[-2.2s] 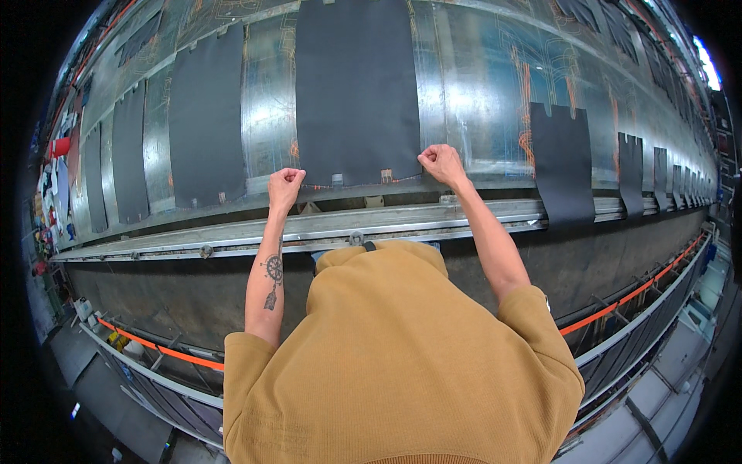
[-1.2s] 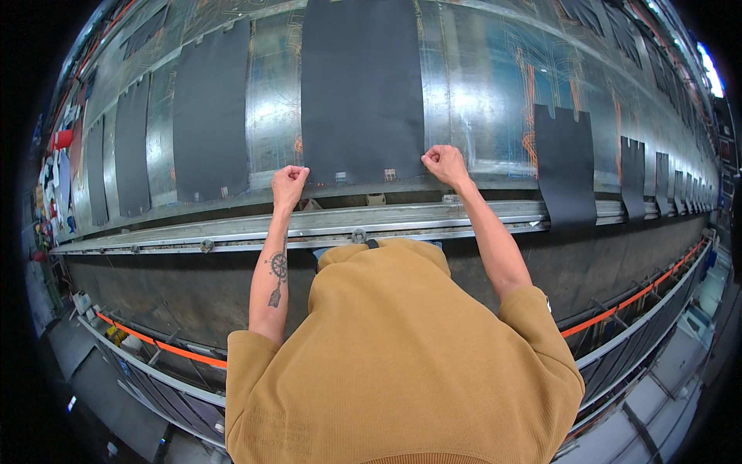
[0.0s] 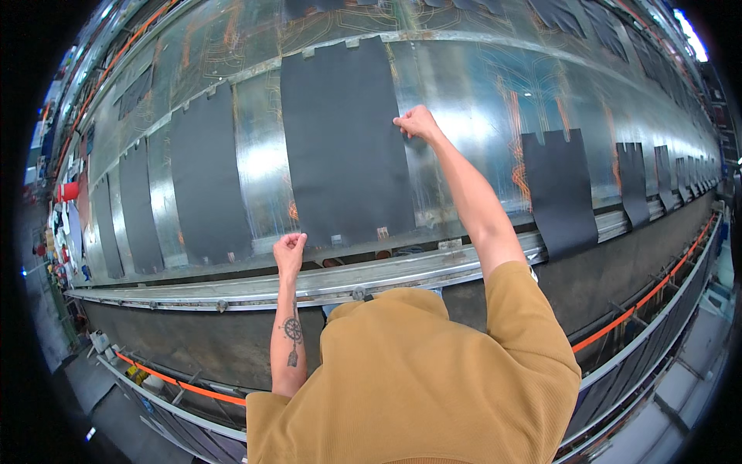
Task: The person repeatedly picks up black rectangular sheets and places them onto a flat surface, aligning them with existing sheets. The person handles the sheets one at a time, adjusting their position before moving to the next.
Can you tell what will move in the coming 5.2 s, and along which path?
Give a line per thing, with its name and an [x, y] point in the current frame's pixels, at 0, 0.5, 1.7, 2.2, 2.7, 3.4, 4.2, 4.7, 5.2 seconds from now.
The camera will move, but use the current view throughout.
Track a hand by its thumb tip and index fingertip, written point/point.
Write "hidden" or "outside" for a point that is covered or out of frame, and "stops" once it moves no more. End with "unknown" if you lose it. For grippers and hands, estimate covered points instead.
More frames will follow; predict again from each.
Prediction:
left hand: [304, 234]/[301, 236] [303, 236]/[301, 239] [304, 235]/[302, 238] [305, 234]/[302, 237] [305, 239]/[302, 241] [308, 237]/[307, 241] [345, 189]/[339, 168] [330, 211]/[319, 188] [328, 246]/[311, 227]
right hand: [396, 121]/[403, 128] [391, 86]/[396, 89] [394, 84]/[399, 86] [393, 84]/[399, 87] [393, 96]/[403, 98] [414, 216]/[421, 216] [353, 167]/[343, 146] [335, 219]/[331, 191] [361, 174]/[367, 145]

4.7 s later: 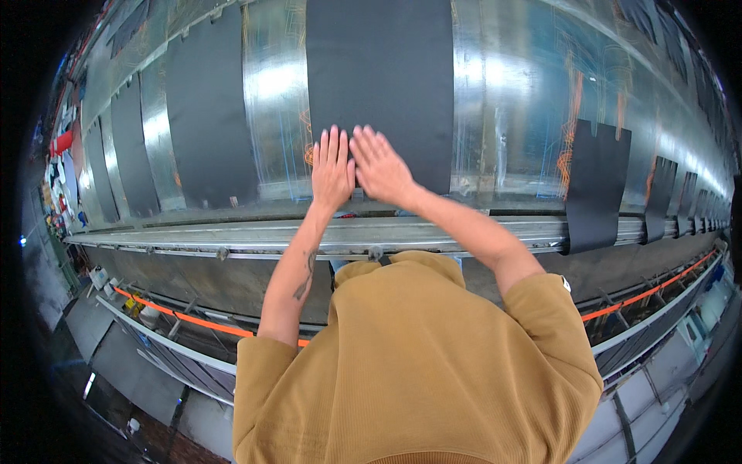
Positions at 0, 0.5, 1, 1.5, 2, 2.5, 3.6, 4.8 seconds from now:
black notched rectangular sheet: [597, 186] [597, 186] [597, 186] [597, 186] [598, 185] [613, 205] [666, 75] [595, 103]
left hand: [352, 160]/[343, 132] [345, 198]/[329, 176] [407, 158]/[386, 127] [498, 209]/[475, 179] [574, 232]/[565, 231] [595, 262]/[596, 242] [701, 110]/[689, 63] [558, 154]/[550, 151]
right hand: [358, 170]/[357, 138] [396, 123]/[408, 92] [465, 250]/[477, 226] [610, 248]/[619, 253] [603, 235]/[613, 234] [621, 253]/[618, 249] unknown

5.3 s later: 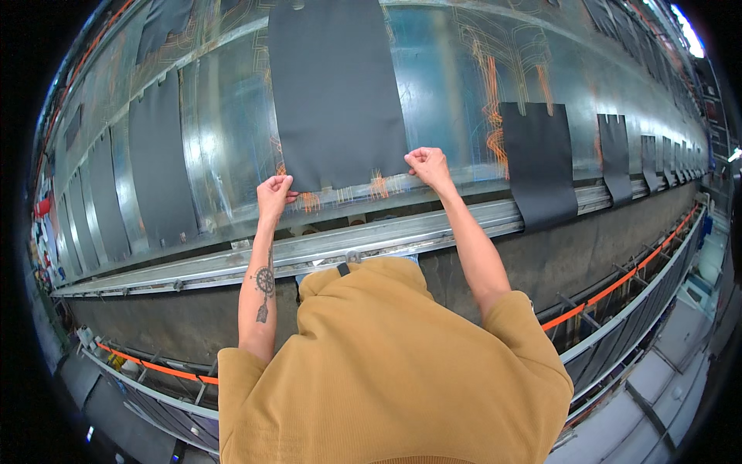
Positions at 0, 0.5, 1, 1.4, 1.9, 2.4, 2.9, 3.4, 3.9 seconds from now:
black notched rectangular sheet: [335, 90] [338, 102] [339, 107] [340, 109] [339, 109] [339, 108] [339, 102] stops
left hand: [289, 176]/[291, 178] [291, 188]/[291, 190] [292, 194]/[290, 196] [293, 195]/[290, 197] [293, 196]/[290, 198] [293, 195]/[290, 199] [291, 181]/[286, 185] [282, 139]/[279, 145] [281, 128]/[277, 133]
right hand: [406, 155]/[409, 158] [410, 169]/[414, 170] [411, 176]/[415, 177] [410, 176]/[416, 177] [410, 177]/[417, 177] [409, 178]/[417, 179] [405, 142]/[412, 144] [404, 99]/[410, 101] [407, 100]/[410, 101]

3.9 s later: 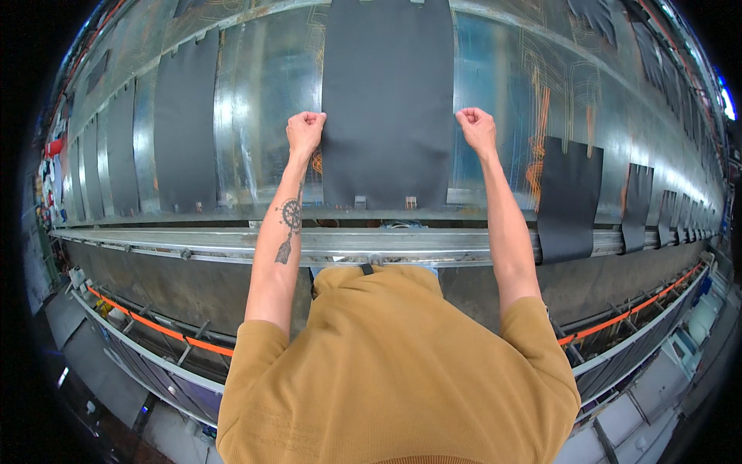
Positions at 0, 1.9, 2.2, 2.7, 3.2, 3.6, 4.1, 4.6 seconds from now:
left hand: [323, 114]/[317, 119] [327, 192]/[322, 194] [327, 194]/[322, 197] [327, 194]/[322, 197] [326, 193]/[322, 195] [327, 188]/[323, 191] [331, 185]/[324, 188] [322, 198]/[320, 200]
right hand: [458, 113]/[461, 114] [444, 197]/[449, 200] [444, 199]/[448, 201] [444, 198]/[449, 200] [446, 194]/[450, 199] [447, 190]/[451, 194] [445, 175]/[453, 182] [443, 79]/[448, 84]

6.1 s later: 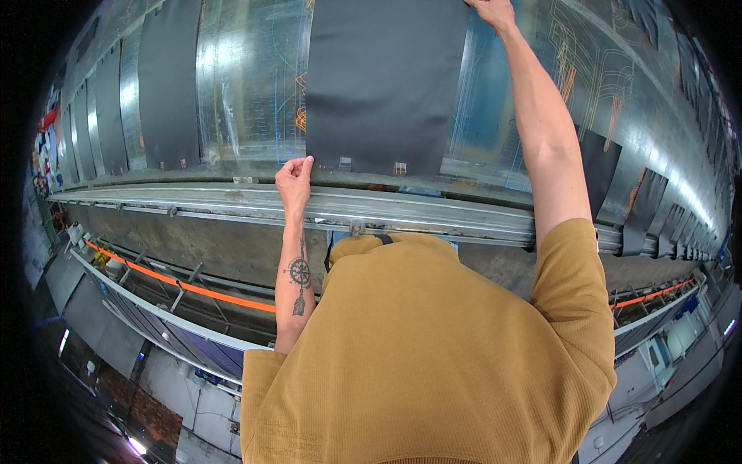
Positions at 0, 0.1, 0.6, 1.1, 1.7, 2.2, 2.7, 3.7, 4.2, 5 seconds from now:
black notched rectangular sheet: [383, 72] [383, 72] [383, 72] [384, 73] [384, 73] [385, 71] [386, 67] [388, 49] stops
black notched rectangular sheet: [596, 169] [596, 169] [596, 169] [596, 169] [596, 169] [596, 169] [596, 169] [596, 169] [596, 169] [639, 267]
right hand: outside/[470, 2] outside/[471, 2] outside/[470, 1] outside/[470, 1] outside/[471, 2] outside/[474, 2] [352, 191]/[341, 152] [403, 137]/[412, 103] [465, 231]/[477, 210] [567, 240]/[565, 240]

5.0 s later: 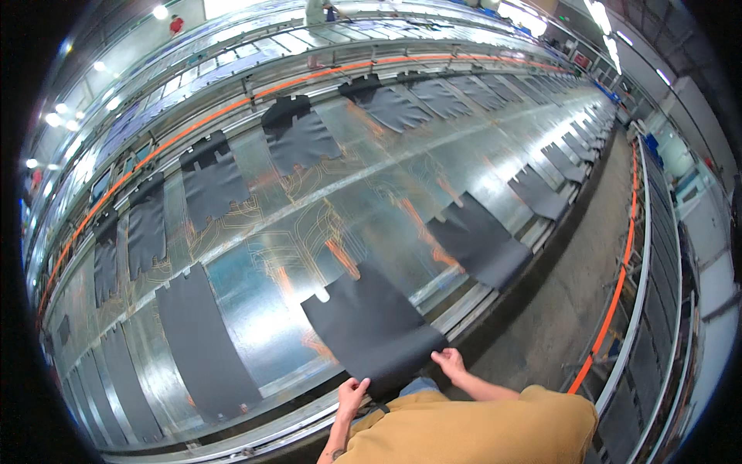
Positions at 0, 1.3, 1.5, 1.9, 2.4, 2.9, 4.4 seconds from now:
black notched rectangular sheet: [373, 327] [312, 238] [302, 200] [311, 221] [324, 253] [329, 254] [336, 275]
left hand: [369, 380]/[364, 387] [242, 224]/[226, 228] [219, 182]/[217, 184] [259, 258]/[240, 246] [306, 323]/[301, 322] [312, 334]/[311, 335] [321, 354]/[320, 357]
right hand: [433, 352]/[444, 351] [351, 160]/[350, 163] [323, 122]/[320, 118] [351, 204]/[351, 193] [373, 282]/[379, 282] [382, 291]/[389, 293] [399, 305]/[402, 304]

